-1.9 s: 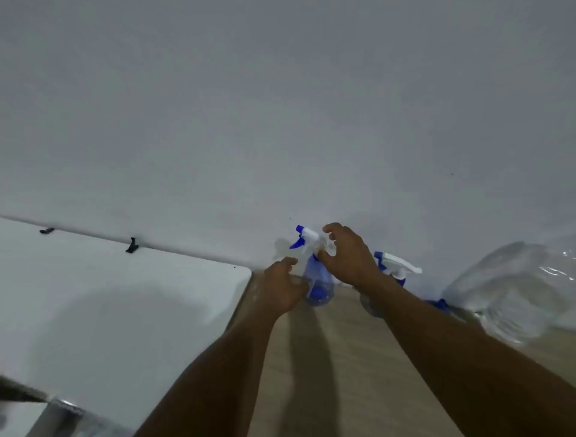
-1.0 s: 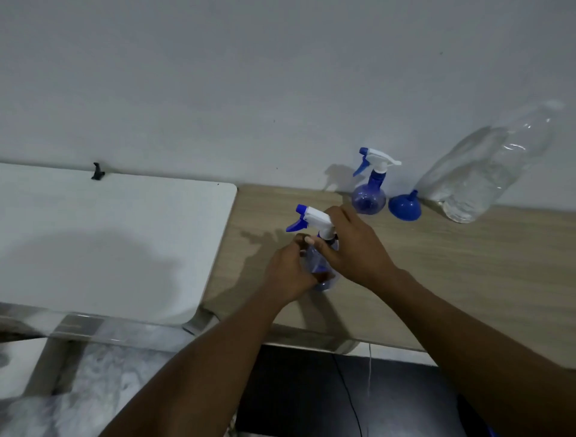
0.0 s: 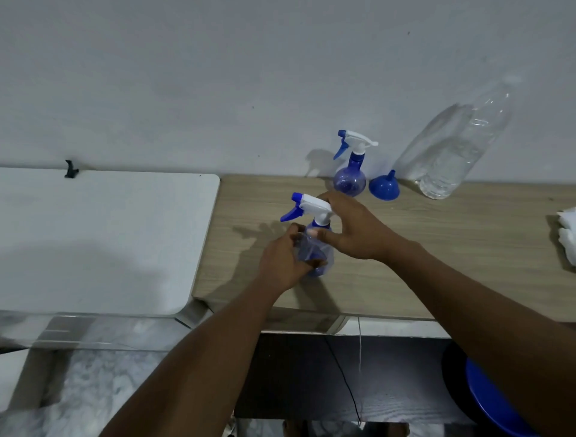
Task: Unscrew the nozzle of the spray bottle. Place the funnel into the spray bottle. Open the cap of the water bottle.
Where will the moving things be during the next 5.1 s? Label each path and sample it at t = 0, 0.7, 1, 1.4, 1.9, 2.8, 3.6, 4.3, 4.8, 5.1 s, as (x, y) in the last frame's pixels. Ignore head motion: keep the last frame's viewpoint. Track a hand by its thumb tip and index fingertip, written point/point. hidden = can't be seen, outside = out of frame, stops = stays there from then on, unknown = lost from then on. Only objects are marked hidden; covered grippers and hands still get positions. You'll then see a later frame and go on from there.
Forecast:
tapered blue spray bottle: (316, 252) (318, 247) (323, 245) (335, 243) (345, 244) (340, 248) (341, 239) stops
white spray nozzle with dark blue trigger: (312, 206) (421, 174) (376, 229) (382, 229) stops
blue funnel: (384, 187) (384, 187) (384, 187) (374, 187) (377, 200) (348, 205) stops
large clear water bottle: (466, 142) (466, 142) (466, 142) (466, 142) (466, 142) (466, 142) (466, 142) (478, 143) (476, 185) (473, 205)
white bottle cap: (512, 79) (512, 79) (512, 79) (512, 79) (512, 79) (512, 79) (512, 79) (512, 90) (525, 120) (522, 147)
left hand: (326, 262)/(308, 232) (330, 262)/(311, 235) (333, 261)/(316, 231) (347, 259)/(328, 228) (358, 260)/(336, 230) (351, 259)/(331, 225) (458, 228)/(434, 209) (494, 159)/(455, 140) (497, 202)/(449, 163) (493, 226)/(452, 186)
right hand: (310, 233)/(315, 210) (420, 179)/(418, 183) (373, 235)/(377, 236) (383, 197)/(384, 172) (375, 203)/(392, 186) (351, 232)/(372, 191) (468, 175)/(494, 153) (495, 91)/(504, 93) (504, 117)/(512, 126) (497, 144)/(509, 149)

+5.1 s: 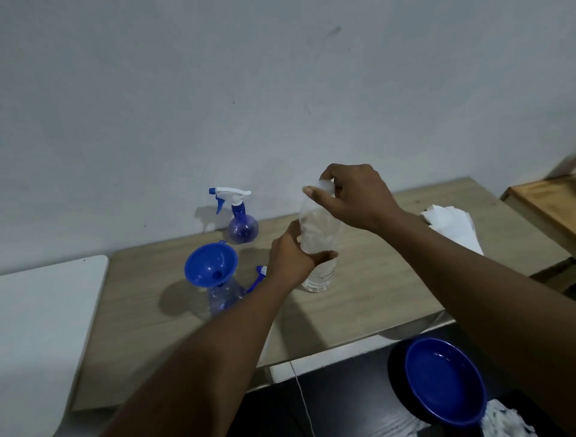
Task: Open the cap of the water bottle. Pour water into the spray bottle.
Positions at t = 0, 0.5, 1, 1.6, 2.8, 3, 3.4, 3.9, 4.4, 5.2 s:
large clear water bottle: (319, 238) (319, 238) (320, 236) (319, 235) (298, 242) (294, 254) (298, 258) (300, 254) (306, 252) (306, 250)
white bottle cap: (326, 187) (321, 186) (338, 166) (352, 280) (349, 285) stops
left hand: (339, 251)/(308, 221) (336, 255)/(310, 221) (337, 256)/(309, 220) (328, 272)/(306, 239) (236, 303)/(208, 281) (238, 298)/(219, 282) (230, 295)/(210, 277) stops
right hand: (305, 188)/(325, 187) (307, 197)/(323, 182) (338, 171)/(325, 161) (352, 282)/(351, 271) (290, 255)/(298, 224) (290, 268)/(290, 236) (285, 267)/(278, 229) (287, 262)/(281, 234) (293, 263)/(283, 232) (295, 258)/(283, 231)

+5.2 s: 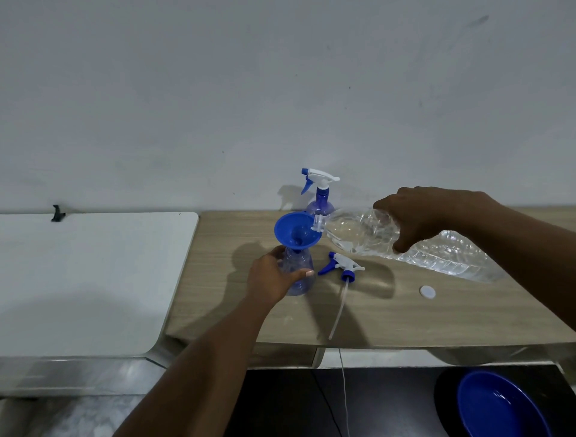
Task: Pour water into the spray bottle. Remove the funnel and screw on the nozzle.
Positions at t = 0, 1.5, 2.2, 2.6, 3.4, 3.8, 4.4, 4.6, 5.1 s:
tapered blue spray bottle: (298, 271) (298, 271) (298, 272) (296, 276) (278, 273) (269, 273) (271, 273) (271, 273) (282, 276)
white spray nozzle with dark blue trigger: (343, 263) (343, 263) (343, 263) (343, 263) (343, 263) (343, 263) (332, 259) (332, 255) (309, 143)
blue funnel: (298, 231) (298, 231) (298, 231) (288, 239) (307, 238) (294, 258) stops
large clear water bottle: (407, 243) (396, 241) (397, 235) stops
left hand: (312, 271)/(290, 250) (312, 271)/(293, 252) (312, 274)/(297, 256) (310, 277)/(294, 255) (292, 280)/(276, 251) (283, 281)/(268, 251) (283, 281)/(271, 253) (284, 281)/(270, 253) (294, 285)/(281, 254)
right hand: (390, 249)/(382, 221) (383, 256)/(398, 222) (405, 262)/(446, 248) (302, 262)/(269, 220) (298, 245)/(318, 238) (291, 272)/(309, 255) (334, 265)/(343, 258) (328, 264)/(338, 260) (303, 147)/(312, 130)

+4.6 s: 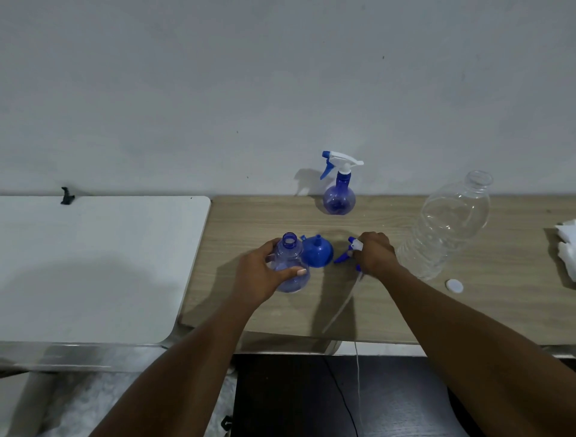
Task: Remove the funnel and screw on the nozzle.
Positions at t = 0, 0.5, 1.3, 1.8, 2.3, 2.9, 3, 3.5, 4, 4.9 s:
tapered blue spray bottle: (291, 264) (302, 267) (304, 269) stops
white spray nozzle with dark blue trigger: (356, 246) (354, 121) (292, 221) (288, 223) (293, 226) (296, 227) stops
left hand: (304, 273)/(290, 243) (316, 277)/(302, 244) (319, 274)/(297, 244) (319, 277)/(299, 249) (320, 276)/(303, 250) (319, 277)/(303, 250) (318, 276)/(301, 253) (317, 278)/(304, 254) (318, 278)/(303, 252) (318, 278)/(305, 249)
right hand: (348, 254)/(358, 250) (336, 127)/(346, 106) (288, 231)/(288, 208) (297, 244)/(290, 216) (292, 248)/(303, 228) (292, 251)/(313, 230) (291, 251)/(311, 229) (293, 252)/(311, 233) (295, 253)/(308, 234) (295, 254)/(304, 231)

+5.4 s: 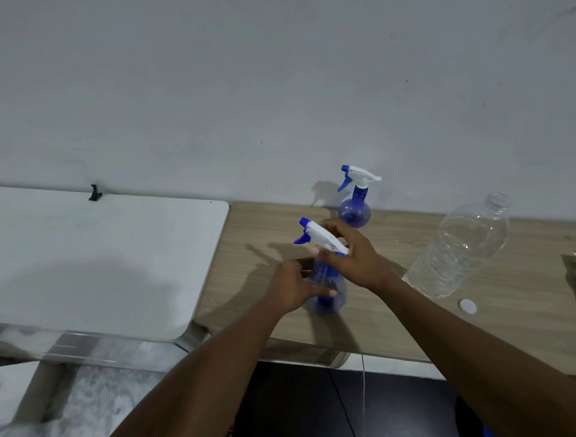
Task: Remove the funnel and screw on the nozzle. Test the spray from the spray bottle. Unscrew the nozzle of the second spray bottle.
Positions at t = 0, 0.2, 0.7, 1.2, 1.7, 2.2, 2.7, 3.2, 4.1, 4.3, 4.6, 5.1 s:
tapered blue spray bottle: (327, 286) (339, 289) (380, 326) (384, 326) (384, 323) (311, 237) (287, 201) stops
white spray nozzle with dark blue trigger: (321, 236) (321, 231) (325, 263) (324, 263) (324, 260) (292, 171) (281, 161) stops
round blue spray bottle: (355, 211) (355, 211) (355, 211) (355, 211) (355, 211) (355, 211) (355, 211) (355, 211) (330, 215) (310, 237) (291, 280) (292, 288)
white spray nozzle with light blue trigger: (359, 176) (359, 176) (359, 176) (359, 176) (359, 176) (359, 176) (359, 176) (359, 176) (332, 172) (313, 195) (289, 244) (282, 256)
left hand: (337, 294)/(325, 267) (345, 294)/(335, 274) (246, 273)/(241, 265) (244, 273)/(242, 264) (245, 270)/(246, 260) (244, 239)/(244, 231) (255, 225)/(254, 216) (267, 223)/(267, 213) (340, 231)/(329, 213) (320, 253)/(307, 230) (300, 297)/(286, 267) (300, 303)/(287, 275)
right hand: (312, 250)/(316, 232) (310, 234)/(304, 233) (319, 268)/(329, 278) (322, 270)/(331, 282) (321, 266)/(330, 279) (291, 176)/(298, 181) (285, 164)/(288, 165) (311, 141)/(318, 139) (331, 184)/(335, 173) (316, 206)/(315, 195) (294, 255)/(291, 242) (291, 273)/(285, 256)

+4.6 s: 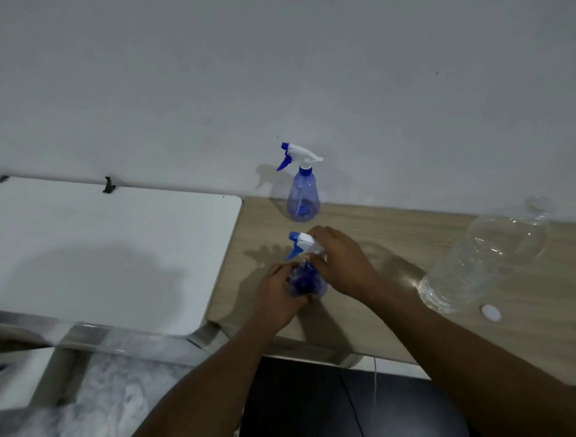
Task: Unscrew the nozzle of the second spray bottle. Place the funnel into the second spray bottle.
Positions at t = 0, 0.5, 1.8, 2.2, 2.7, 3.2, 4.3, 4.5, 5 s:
blue funnel: (344, 257) (344, 257) (344, 257) (344, 257) (344, 257) (344, 257) (336, 258) (339, 249) (338, 233)
round blue spray bottle: (307, 280) (306, 288) (309, 288) (310, 288) (312, 286) (313, 286) (313, 285) (315, 284) (330, 285)
white spray nozzle with light blue trigger: (306, 243) (299, 256) (305, 252) (307, 250) (340, 180) (379, 263) (373, 288) stops
left hand: (315, 298)/(301, 266) (315, 304)/(302, 274) (316, 304)/(301, 271) (317, 304)/(302, 270) (319, 306)/(305, 271) (319, 307)/(306, 274) (319, 305)/(304, 271) (322, 305)/(306, 270) (334, 302)/(321, 268)
right hand: (311, 255)/(308, 241) (308, 273)/(302, 256) (307, 283)/(300, 248) (309, 271)/(308, 253) (342, 192)/(343, 188) (386, 271)/(384, 274) (337, 272)/(340, 245) (332, 259)/(344, 234) (328, 245)/(357, 224)

